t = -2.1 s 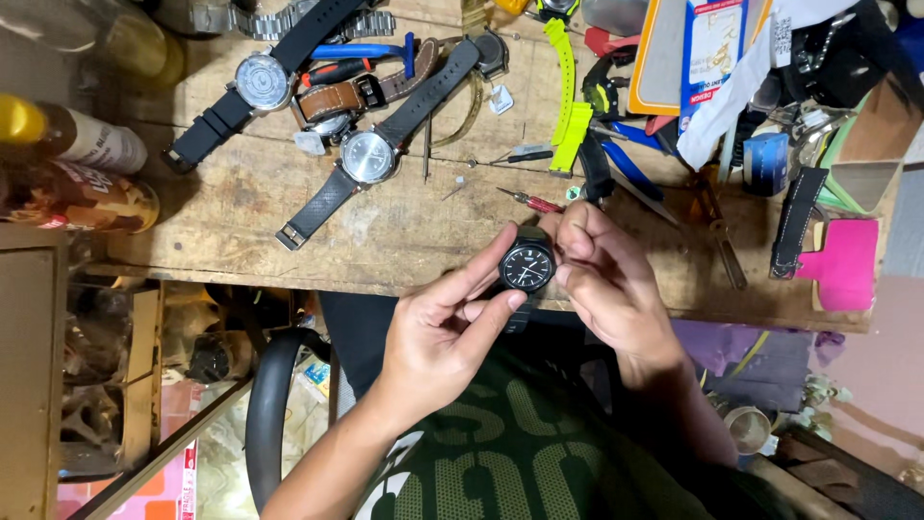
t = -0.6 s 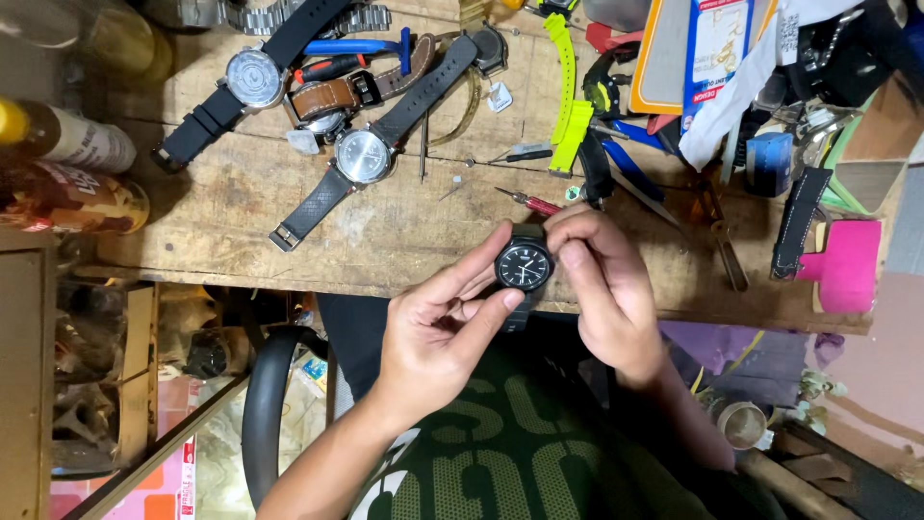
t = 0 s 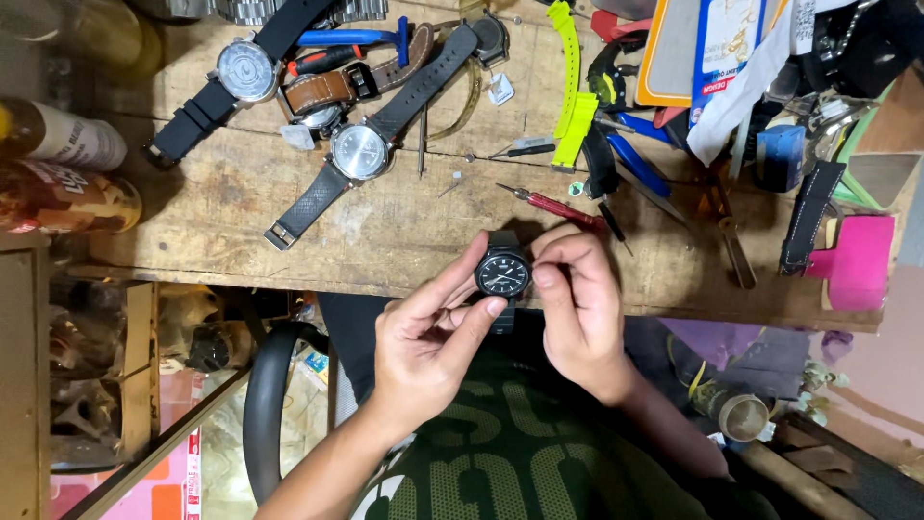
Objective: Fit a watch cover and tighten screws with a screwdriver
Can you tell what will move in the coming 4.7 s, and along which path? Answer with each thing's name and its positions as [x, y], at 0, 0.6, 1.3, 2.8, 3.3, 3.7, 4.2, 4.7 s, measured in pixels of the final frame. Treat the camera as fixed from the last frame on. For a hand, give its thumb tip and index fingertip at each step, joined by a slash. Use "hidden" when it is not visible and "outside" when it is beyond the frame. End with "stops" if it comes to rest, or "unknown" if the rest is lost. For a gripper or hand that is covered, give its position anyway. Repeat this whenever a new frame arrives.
black wristwatch with black dial and metal band: [504, 274] [510, 273] [515, 277] [514, 275] [516, 282] [514, 282] [514, 287] [519, 291]
left hand: [493, 307]/[477, 249] [498, 308]/[483, 251] [501, 310]/[488, 249] [501, 310]/[488, 253] [502, 315]/[488, 257] [500, 314]/[486, 256] [499, 320]/[485, 261] [509, 326]/[491, 257]
right hand: [550, 262]/[538, 263] [558, 269]/[543, 266] [562, 264]/[549, 263] [564, 267]/[549, 265] [566, 259]/[548, 271] [567, 268]/[548, 269] [564, 276]/[545, 280] [562, 283]/[554, 285]

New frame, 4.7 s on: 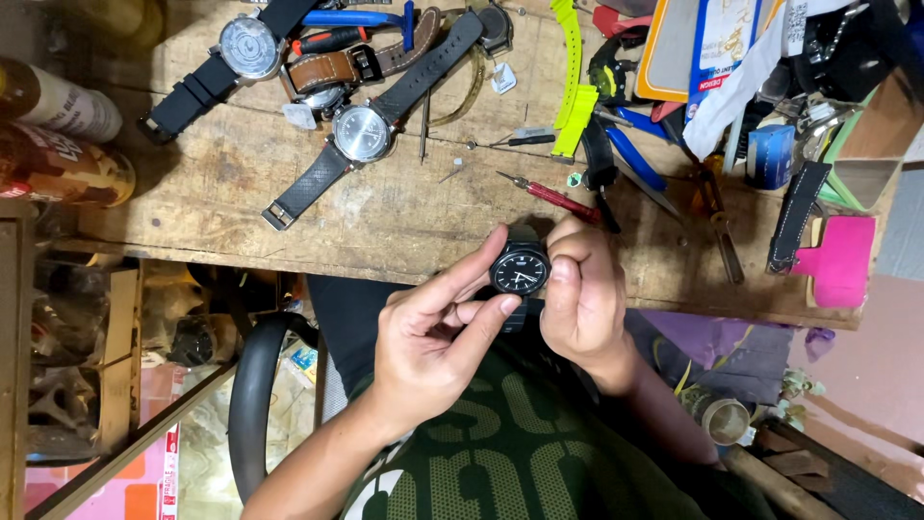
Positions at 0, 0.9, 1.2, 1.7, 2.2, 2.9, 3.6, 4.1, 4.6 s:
left hand: [511, 306]/[496, 235] [509, 301]/[492, 234] [508, 296]/[489, 228] [505, 293]/[487, 222] [506, 289]/[487, 218] [508, 291]/[490, 219] [509, 293]/[489, 224] stops
right hand: [564, 264]/[554, 268] [562, 261]/[557, 258] [557, 258]/[552, 258] [554, 254]/[547, 250] [554, 253]/[549, 250] [557, 253]/[553, 252] [553, 261]/[555, 257] [555, 261]/[558, 267] [559, 263]/[560, 267]

